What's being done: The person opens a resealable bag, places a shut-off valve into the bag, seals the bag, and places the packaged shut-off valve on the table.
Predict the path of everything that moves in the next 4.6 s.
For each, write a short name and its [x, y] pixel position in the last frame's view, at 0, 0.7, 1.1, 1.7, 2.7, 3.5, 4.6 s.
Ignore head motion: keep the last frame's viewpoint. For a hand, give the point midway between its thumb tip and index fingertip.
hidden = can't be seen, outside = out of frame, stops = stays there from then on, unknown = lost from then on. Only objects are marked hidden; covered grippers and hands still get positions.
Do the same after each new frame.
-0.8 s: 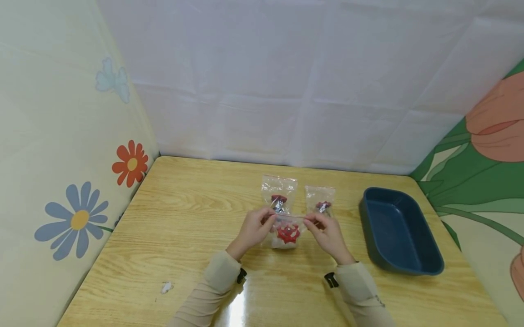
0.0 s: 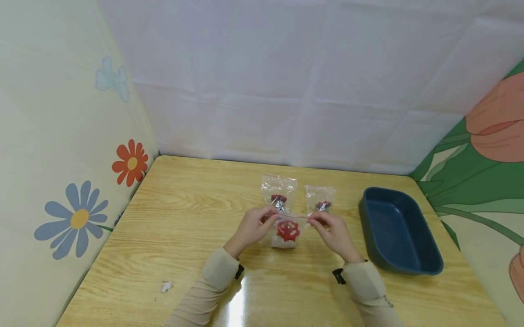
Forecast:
right hand: [313, 223] [310, 223] [308, 223] [306, 223] [303, 224] [297, 223] [293, 222]

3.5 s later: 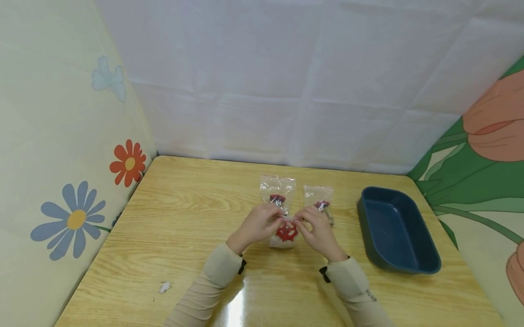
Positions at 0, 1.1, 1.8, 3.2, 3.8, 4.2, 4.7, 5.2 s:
clear bag containing a white valve with red handwheel: [284, 233] [284, 234] [283, 233] [283, 233] [269, 228] [250, 211] [235, 200] [231, 197]
left hand: [287, 221] [289, 221] [286, 214] [284, 228] [269, 215] [246, 199] [230, 186] [227, 183]
right hand: [296, 223] [292, 222] [293, 222] [287, 228] [271, 216] [250, 200] [236, 187] [236, 185]

